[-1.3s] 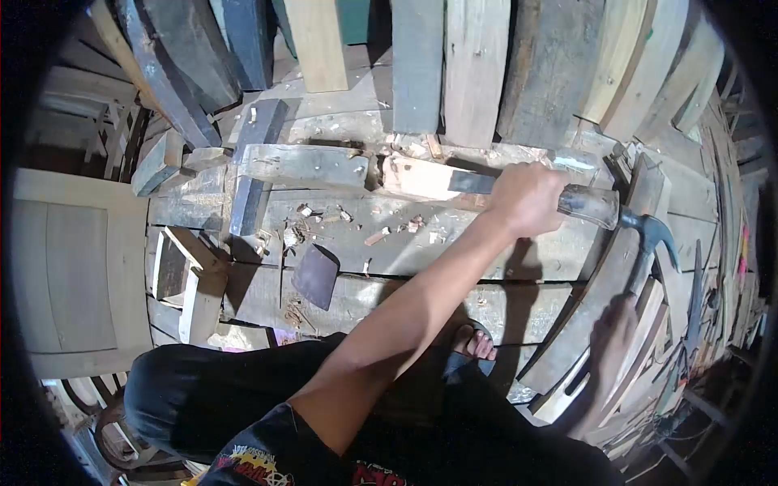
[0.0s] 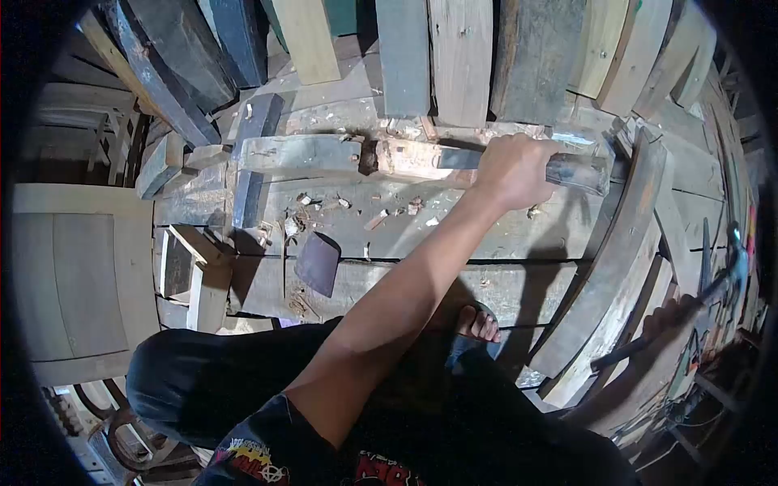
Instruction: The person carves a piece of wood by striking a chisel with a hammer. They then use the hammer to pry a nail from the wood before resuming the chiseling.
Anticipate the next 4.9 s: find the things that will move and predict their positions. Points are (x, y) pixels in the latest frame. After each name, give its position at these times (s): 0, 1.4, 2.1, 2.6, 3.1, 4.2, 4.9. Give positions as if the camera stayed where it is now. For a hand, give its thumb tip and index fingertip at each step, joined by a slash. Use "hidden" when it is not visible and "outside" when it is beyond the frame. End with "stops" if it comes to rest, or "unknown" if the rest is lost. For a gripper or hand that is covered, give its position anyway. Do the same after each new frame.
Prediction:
wide chisel with worn handle: (523, 166) (512, 165) (502, 161) (493, 161) (537, 177) (519, 181) (512, 180)
claw hammer: (688, 313) (610, 251) (631, 258) (603, 245) (676, 290) (683, 314) (665, 319)
left hand: (544, 178)/(547, 159) (536, 182)/(528, 163) (522, 174)/(520, 157) (526, 172)/(523, 155) (562, 190)/(564, 172) (539, 192)/(538, 174) (528, 195)/(531, 178)
right hand: (701, 303)/(681, 299) (608, 273)/(602, 274) (629, 269)/(610, 279) (606, 256)/(587, 270) (683, 295)/(661, 297) (689, 311)/(667, 306) (681, 318)/(660, 305)

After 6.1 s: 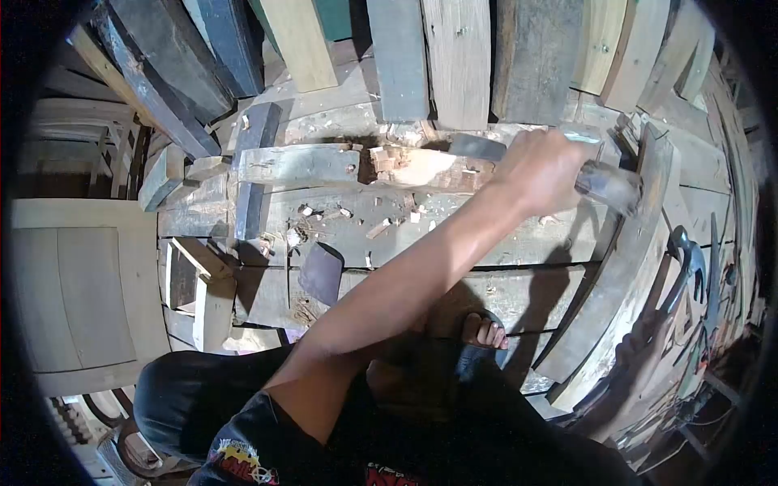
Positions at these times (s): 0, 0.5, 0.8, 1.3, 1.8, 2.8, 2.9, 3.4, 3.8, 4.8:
wide chisel with worn handle: (546, 168) (533, 159) (516, 162) (519, 157) (506, 155) (494, 141) (488, 107) (225, 103) (337, 235) (396, 291)
claw hammer: (665, 309) (704, 323) (632, 251) (643, 249) (668, 282) (656, 274) (654, 274) (523, 251) (405, 262) (423, 241)
left hand: (573, 185)/(570, 164) (556, 169)/(554, 153) (537, 176)/(538, 158) (528, 168)/(534, 149) (522, 163)/(528, 146) (510, 151)/(507, 140) (512, 119)/(502, 110) (280, 115)/(271, 110) (364, 239)/(360, 214) (416, 271)/(426, 252)
right hand: (673, 312)/(651, 314) (717, 321)/(700, 305) (633, 260)/(615, 268) (647, 256)/(628, 264) (676, 269)/(654, 273) (659, 274)/(638, 284) (652, 276)/(634, 283) (528, 272)/(531, 280) (425, 279)/(440, 263) (420, 191)/(420, 132)

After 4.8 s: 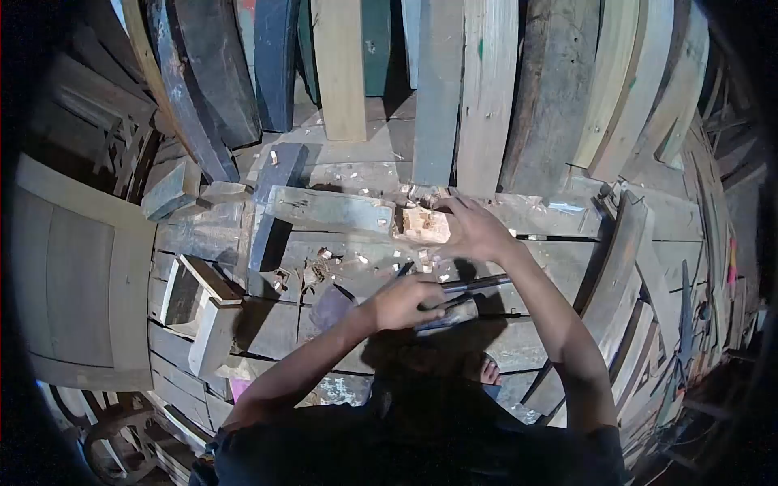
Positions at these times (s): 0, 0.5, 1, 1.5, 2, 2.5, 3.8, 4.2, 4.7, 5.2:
claw hammer: (452, 288) (461, 299) (461, 299) (461, 299) (461, 299) (461, 299) (461, 299) (461, 299) (461, 299) (470, 290)
left hand: (434, 314)/(443, 299) (415, 212)/(415, 207) (427, 225)/(436, 213) (419, 232)/(430, 222) (420, 228)/(426, 215) (419, 236)/(426, 221) (447, 215)/(440, 206) (438, 206)/(435, 202) (427, 229)/(427, 216) (455, 301)/(448, 298)
right hand: (441, 248)/(447, 198) (443, 249)/(457, 194) (444, 252)/(459, 214) (446, 255)/(458, 219) (445, 258)/(459, 219) (444, 258)/(458, 226) (532, 210)/(536, 208) (483, 232)/(487, 237) (471, 263)/(478, 256) (434, 326)/(430, 315)

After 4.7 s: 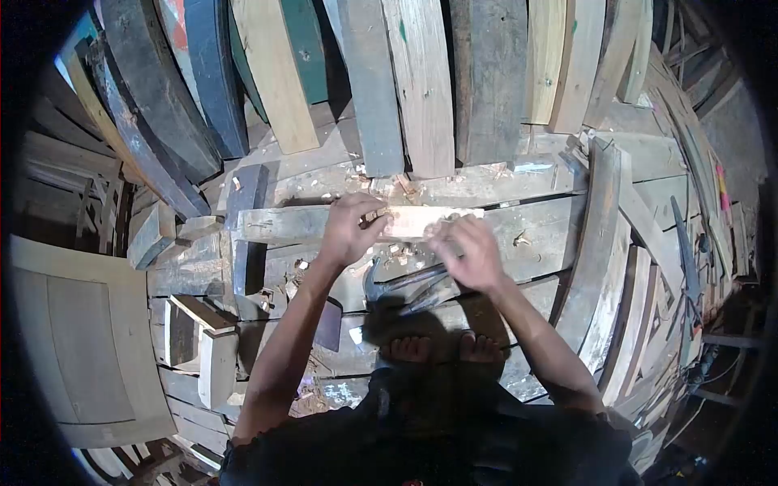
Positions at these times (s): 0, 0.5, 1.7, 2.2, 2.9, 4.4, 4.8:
wide chisel with worn handle: (401, 313) (430, 314) (444, 293) (441, 283) (471, 199) (463, 191) (461, 193)
claw hammer: (416, 278) (436, 271) (431, 271) (431, 271) (465, 295) (567, 279) (595, 256)
left hand: (386, 220)/(384, 206) (430, 285)/(423, 283) (481, 310)/(481, 264) (473, 291)/(462, 270) (488, 206)/(484, 193) (474, 195)/(472, 183) (473, 201)/(471, 188)
right hand: (435, 244)/(442, 235) (420, 314)/(413, 303) (493, 312)/(477, 280) (441, 289)/(438, 267) (424, 289)/(410, 272) (579, 282)/(554, 292) (608, 255)/(583, 276)

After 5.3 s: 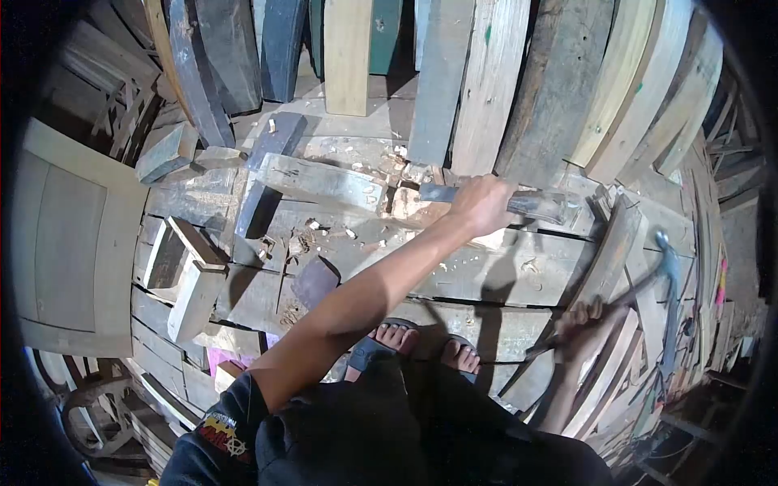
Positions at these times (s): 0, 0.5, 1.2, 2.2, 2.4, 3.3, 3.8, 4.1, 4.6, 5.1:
wide chisel with worn handle: (494, 200) (489, 198) (519, 227) (505, 222) (507, 220) (503, 225) (500, 230) (500, 229) (494, 232) (494, 214)
claw hammer: (617, 304) (648, 311) (600, 290) (644, 338) (587, 308) (653, 340) (629, 328) (600, 330) (636, 348) (630, 330)
left hand: (505, 209)/(505, 199) (503, 209)/(501, 197) (544, 256)/(545, 224) (525, 235)/(525, 213) (523, 235)/(527, 211) (524, 237)/(529, 217) (514, 243)/(523, 224) (512, 245)/(519, 226) (504, 243)/(514, 230) (502, 223)/(507, 213)
right hand: (625, 306)/(596, 311) (651, 313)/(625, 313) (607, 295)/(586, 313) (644, 347)/(615, 353) (588, 323)/(559, 341) (658, 343)/(632, 352) (627, 337)/(603, 350) (594, 338)/(568, 345) (641, 351)/(614, 352) (637, 337)/(610, 351)

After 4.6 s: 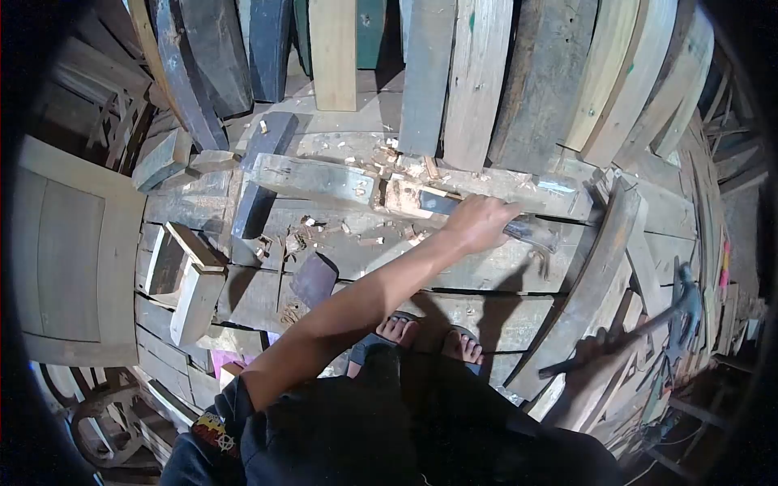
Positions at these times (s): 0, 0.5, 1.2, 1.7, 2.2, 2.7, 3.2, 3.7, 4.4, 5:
wide chisel with worn handle: (489, 219) (488, 200) (465, 227) (476, 262) (453, 240) (531, 277) (624, 236) (556, 232) (554, 226) (551, 226)
claw hammer: (639, 332) (633, 314) (595, 311) (588, 309) (589, 309) (585, 302) (593, 307) (617, 315) (617, 320) (616, 326)
left hand: (500, 229)/(509, 216) (496, 209)/(501, 199) (484, 238)/(492, 223) (488, 280)/(498, 271) (480, 254)/(479, 242) (534, 303)/(551, 278) (633, 273)/(641, 266) (573, 236)/(576, 226) (572, 229)/(576, 224) (567, 231)/(572, 223)
right hand: (645, 335)/(617, 337) (640, 320)/(613, 336) (608, 315)/(580, 333) (600, 313)/(572, 334) (598, 317)/(572, 335) (590, 315)/(564, 325) (604, 306)/(584, 323) (625, 322)/(601, 335) (627, 324)/(603, 341) (628, 329)/(603, 345)

